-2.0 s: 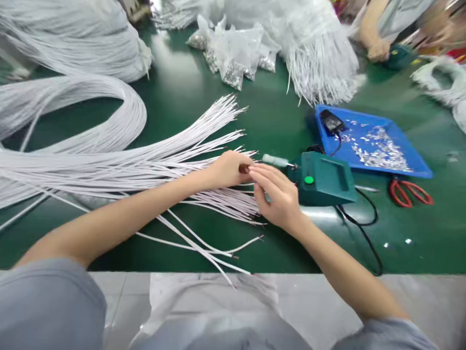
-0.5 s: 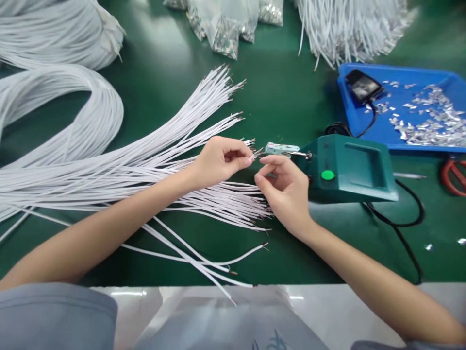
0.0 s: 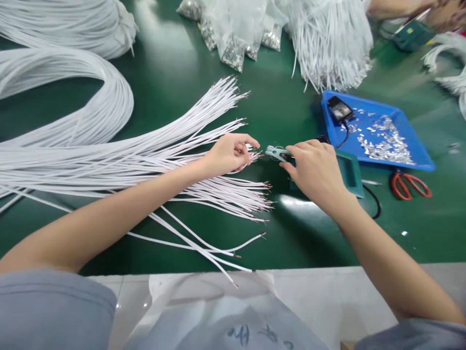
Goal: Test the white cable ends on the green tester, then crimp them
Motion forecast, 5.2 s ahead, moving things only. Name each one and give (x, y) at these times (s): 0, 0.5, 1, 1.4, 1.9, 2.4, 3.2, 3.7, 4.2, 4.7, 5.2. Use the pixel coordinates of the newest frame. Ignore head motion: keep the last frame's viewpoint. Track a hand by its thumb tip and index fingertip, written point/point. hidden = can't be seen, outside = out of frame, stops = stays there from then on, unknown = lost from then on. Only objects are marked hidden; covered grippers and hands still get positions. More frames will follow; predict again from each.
pale green tester clip: (277, 154) (268, 157) (277, 151) stops
white cable: (246, 154) (245, 156) (245, 155) (254, 181) hidden hidden hidden hidden hidden hidden hidden
white cable: hidden hidden hidden hidden hidden hidden (248, 162) (249, 160) (262, 162) (261, 167) (256, 154)
left hand: (249, 160)/(259, 151) (252, 161)/(255, 154) (251, 162)/(255, 156) (255, 181)/(260, 182) (216, 149)/(218, 157) (216, 171)/(215, 177) (246, 161)/(244, 167) (246, 157)/(246, 161) (269, 166)/(262, 171) (266, 170)/(258, 173) (266, 157)/(264, 156)
right hand: (284, 159)/(287, 159) (279, 163)/(280, 173) (292, 146)/(283, 146) (297, 145)/(279, 140) (245, 183)/(240, 179) (246, 185)/(242, 179) (246, 184)/(239, 180) (245, 184)/(240, 184) (273, 162)/(273, 150) (272, 158)/(275, 145) (285, 152)/(281, 145)

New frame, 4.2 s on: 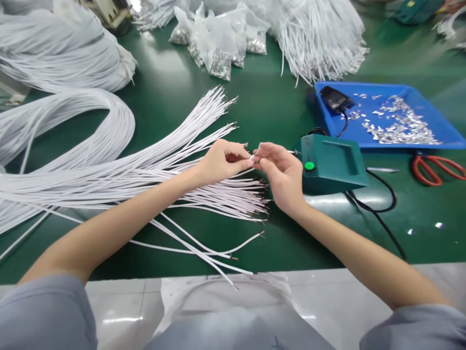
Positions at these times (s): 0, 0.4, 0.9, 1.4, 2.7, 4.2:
white cable: (249, 160) (249, 166) (243, 154) (240, 153) (240, 154) hidden
left hand: (255, 163)/(250, 170) (254, 168)/(247, 172) (252, 156)/(252, 155) (244, 155)/(246, 156) (241, 159)/(247, 150) (232, 136)/(225, 145)
right hand: (259, 159)/(259, 148) (257, 155)/(259, 143) (272, 149)/(268, 142) (270, 154)/(279, 155) (274, 138)/(269, 134) (231, 187)/(226, 186)

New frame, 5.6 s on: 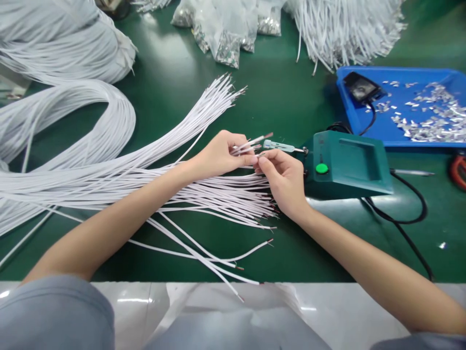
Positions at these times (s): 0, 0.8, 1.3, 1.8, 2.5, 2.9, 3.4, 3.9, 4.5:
pale green tester clip: (278, 147) (279, 146) (280, 146) (262, 145) (277, 140) hidden hidden hidden hidden
white cable: (251, 144) (245, 136) (243, 135) (244, 137) (242, 136) (244, 132) (237, 131) (242, 135) (246, 134)
white cable: (253, 161) (239, 152) (237, 153) (240, 153) (238, 151) (241, 144) (245, 148) stops
left hand: (264, 157)/(247, 161) (246, 147)/(244, 153) (244, 146)/(243, 151) (246, 150)/(242, 153) (245, 147)/(242, 151) (246, 142)/(243, 148) (251, 141)/(240, 154) (255, 147)/(233, 159) (248, 146)/(240, 154)
right hand: (258, 157)/(258, 164) (288, 149)/(284, 150) (284, 153)/(290, 157) (267, 151)/(275, 161) (297, 126)/(286, 122) (261, 131)/(257, 118) (247, 138)/(249, 117) (255, 151)/(242, 143) (247, 143)/(251, 131)

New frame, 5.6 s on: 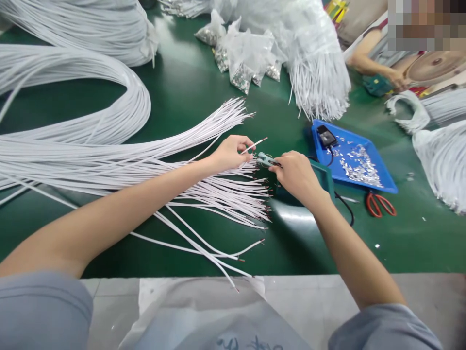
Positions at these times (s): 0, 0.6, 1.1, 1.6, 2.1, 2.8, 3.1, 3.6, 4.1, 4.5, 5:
pale green tester clip: (266, 159) (262, 161) (275, 157) stops
white cable: (251, 147) (253, 148) (255, 148) (259, 154) (268, 160) hidden hidden hidden hidden hidden hidden
white cable: (248, 157) (250, 157) (251, 158) (251, 165) (263, 165) hidden hidden hidden hidden hidden hidden
small bunch of white cables: hidden hidden hidden hidden hidden hidden hidden hidden (242, 133) (261, 143) (265, 136)
left hand: (251, 158)/(253, 153) (251, 163)/(253, 158) (253, 162)/(255, 156) (260, 155)/(258, 161) (266, 164)/(264, 167) (237, 171)/(233, 173) (237, 171)/(227, 177) (221, 139)/(217, 136) (225, 147)/(225, 147) (261, 153)/(254, 160) (268, 145)/(256, 153)
right hand: (273, 166)/(275, 172) (267, 167)/(269, 170) (293, 151)/(283, 146) (248, 177)/(236, 173) (271, 162)/(269, 161) (264, 171)/(259, 158) (243, 189)/(244, 193) (238, 195)/(244, 204) stops

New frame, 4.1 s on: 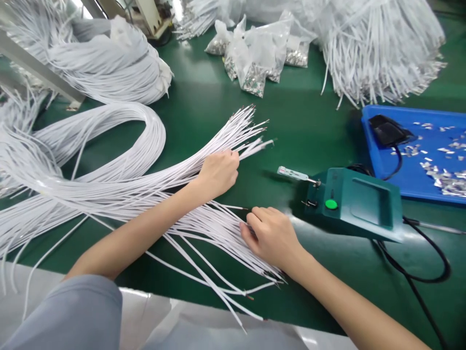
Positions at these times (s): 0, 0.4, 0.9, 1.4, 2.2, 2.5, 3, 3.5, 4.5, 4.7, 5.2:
small bunch of white cables: (249, 150) (265, 164) (267, 157) (268, 159) (266, 159) (266, 161) (268, 162) (274, 179) (275, 185) (275, 187) (276, 190)
left hand: (231, 167)/(233, 166) (264, 176)/(259, 183) (268, 170)/(257, 178) (268, 175)/(259, 179) (267, 170)/(260, 173) (266, 176)/(260, 176) (269, 179)/(261, 177) (271, 192)/(265, 191) (276, 203)/(266, 196) (275, 199)/(266, 197) (277, 196)/(266, 200)
right hand: (244, 221)/(252, 231) (244, 220)/(251, 230) (244, 220)/(252, 230) (244, 220)/(252, 230) (244, 220)/(252, 229) (243, 219)/(252, 229) (259, 206)/(255, 213) (288, 183)/(298, 160) (298, 179)/(302, 162) (298, 179)/(298, 164) (289, 183)/(295, 165)

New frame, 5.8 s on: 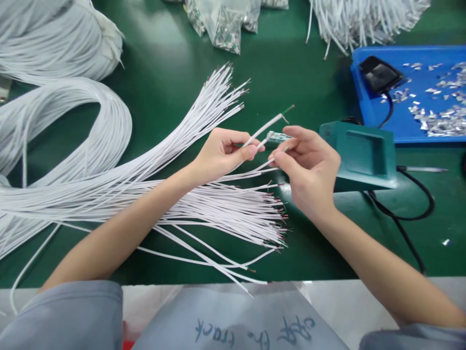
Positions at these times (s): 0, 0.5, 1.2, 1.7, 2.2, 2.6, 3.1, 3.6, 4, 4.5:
pale green tester clip: (278, 137) (278, 137) (278, 137) (278, 137) (280, 139) (277, 140) (260, 147) (255, 148) stops
small bunch of white cables: (258, 170) (242, 168) hidden hidden hidden hidden hidden hidden hidden hidden
white cable: (261, 130) (257, 131) (264, 144) (263, 143) (257, 134) (253, 134) (238, 123) (244, 127) stops
left hand: (273, 151)/(260, 158) (270, 152)/(254, 156) (274, 161)/(256, 161) (274, 160)/(257, 161) (256, 151)/(261, 132) (252, 150)/(255, 131) (249, 152)/(251, 136) (247, 154)/(246, 158) (249, 155)/(253, 147) (246, 156)/(253, 138)
right hand: (273, 153)/(275, 131) (261, 176)/(245, 170) (265, 146)/(269, 136) (264, 143)/(268, 129) (290, 145)/(290, 145) (288, 145)/(291, 146) (275, 145)/(279, 154) (273, 147)/(277, 156) (282, 133)/(275, 132) (257, 171)/(238, 169)

